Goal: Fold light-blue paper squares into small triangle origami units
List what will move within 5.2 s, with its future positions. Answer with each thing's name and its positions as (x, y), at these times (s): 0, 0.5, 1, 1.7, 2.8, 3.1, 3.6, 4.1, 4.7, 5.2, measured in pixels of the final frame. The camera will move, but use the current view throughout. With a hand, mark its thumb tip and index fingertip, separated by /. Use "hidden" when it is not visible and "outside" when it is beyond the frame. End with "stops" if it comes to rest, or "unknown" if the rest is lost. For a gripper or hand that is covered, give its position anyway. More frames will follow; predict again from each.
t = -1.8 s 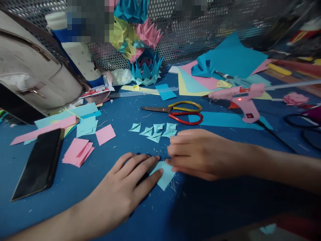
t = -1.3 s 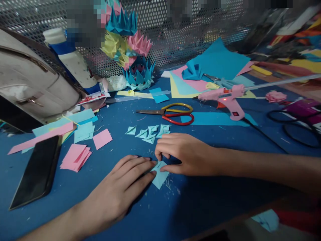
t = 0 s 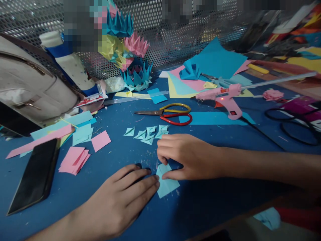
light-blue origami paper square: (167, 181) (165, 180) (166, 180) (166, 180) (162, 171) (162, 170) (163, 170) (162, 170) (164, 172) (167, 173)
left hand: (147, 203)/(162, 186) (147, 203)/(162, 186) (147, 203)/(161, 185) (148, 202)/(164, 184) (143, 191)/(160, 169) (141, 188)/(160, 169) (141, 188)/(161, 168) (140, 190)/(162, 168) (145, 189)/(161, 173) (147, 193)/(162, 175)
right hand: (164, 178)/(167, 165) (165, 185)/(166, 164) (167, 181)/(163, 164) (171, 171)/(160, 166) (168, 165)/(160, 167) (173, 162)/(163, 165) (171, 162)/(163, 167) (170, 170)/(167, 168) (164, 170)/(164, 160) (165, 163)/(157, 161)

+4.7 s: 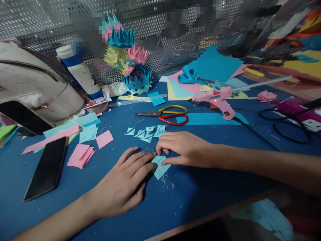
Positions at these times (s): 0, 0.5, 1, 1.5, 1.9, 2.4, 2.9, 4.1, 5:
light-blue origami paper square: (160, 166) (163, 166) (164, 165) (164, 161) (162, 157) (160, 157) (161, 159) (164, 167) (163, 166)
left hand: (144, 181)/(158, 167) (145, 184)/(159, 168) (143, 184)/(161, 169) (144, 184)/(160, 165) (145, 183)/(160, 161) (144, 183)/(160, 162) (144, 184)/(158, 165) (145, 187)/(160, 170) (145, 184)/(160, 169)
right hand: (161, 165)/(162, 156) (161, 157)/(154, 155) (168, 142)/(154, 142) (165, 153)/(157, 159) (163, 151)/(155, 146) (161, 161)/(153, 147) (159, 158)/(153, 150) (161, 159)/(162, 158) (171, 161)/(163, 165)

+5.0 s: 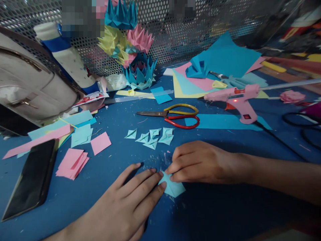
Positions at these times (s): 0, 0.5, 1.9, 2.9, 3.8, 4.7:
left hand: (150, 207)/(167, 186) (153, 212)/(167, 187) (151, 206)/(167, 186) (151, 205)/(169, 182) (158, 193)/(170, 182) (166, 181)/(168, 176)
right hand: (184, 182)/(172, 183) (180, 182)/(172, 182) (177, 183)/(175, 185) (178, 176)/(178, 180) (182, 185)/(193, 185) (171, 173)/(182, 176)

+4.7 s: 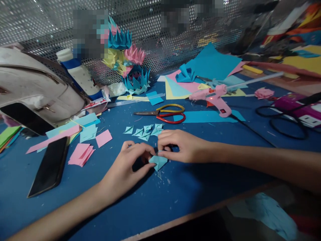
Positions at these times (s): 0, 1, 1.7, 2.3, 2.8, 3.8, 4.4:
left hand: (153, 160)/(155, 156) (156, 179)/(163, 164) (154, 177)/(163, 164) (153, 176)/(163, 163) (153, 178)/(162, 163) (153, 175)/(163, 160) (153, 175)/(162, 161)
right hand: (158, 154)/(167, 157) (159, 154)/(171, 155) (162, 157)/(165, 160) (155, 155)/(160, 157) (156, 156)/(159, 158) (164, 153)/(171, 155) (174, 166)/(174, 164)

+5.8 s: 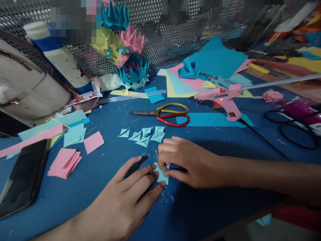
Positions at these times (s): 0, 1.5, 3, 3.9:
left hand: (154, 196)/(165, 184) (157, 203)/(165, 187) (153, 198)/(167, 185) (152, 193)/(162, 175)
right hand: (164, 171)/(166, 173) (163, 177)/(162, 171) (167, 174)/(168, 164) (161, 157)/(161, 158)

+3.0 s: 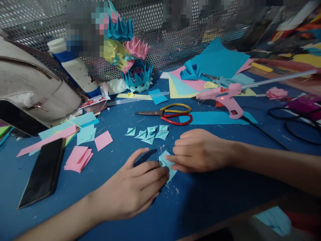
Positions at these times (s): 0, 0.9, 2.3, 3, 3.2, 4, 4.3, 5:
left hand: (160, 189)/(172, 177) (159, 186)/(167, 169) (162, 187)/(165, 164) (161, 187)/(167, 163) (160, 188)/(167, 164) (158, 184)/(166, 167) stops
right hand: (172, 167)/(173, 159) (165, 152)/(166, 155) (172, 151)/(169, 156) (174, 159)/(177, 156) (169, 159)/(173, 155) (171, 151)/(169, 156) (170, 152)/(168, 156) (172, 160)/(178, 158)

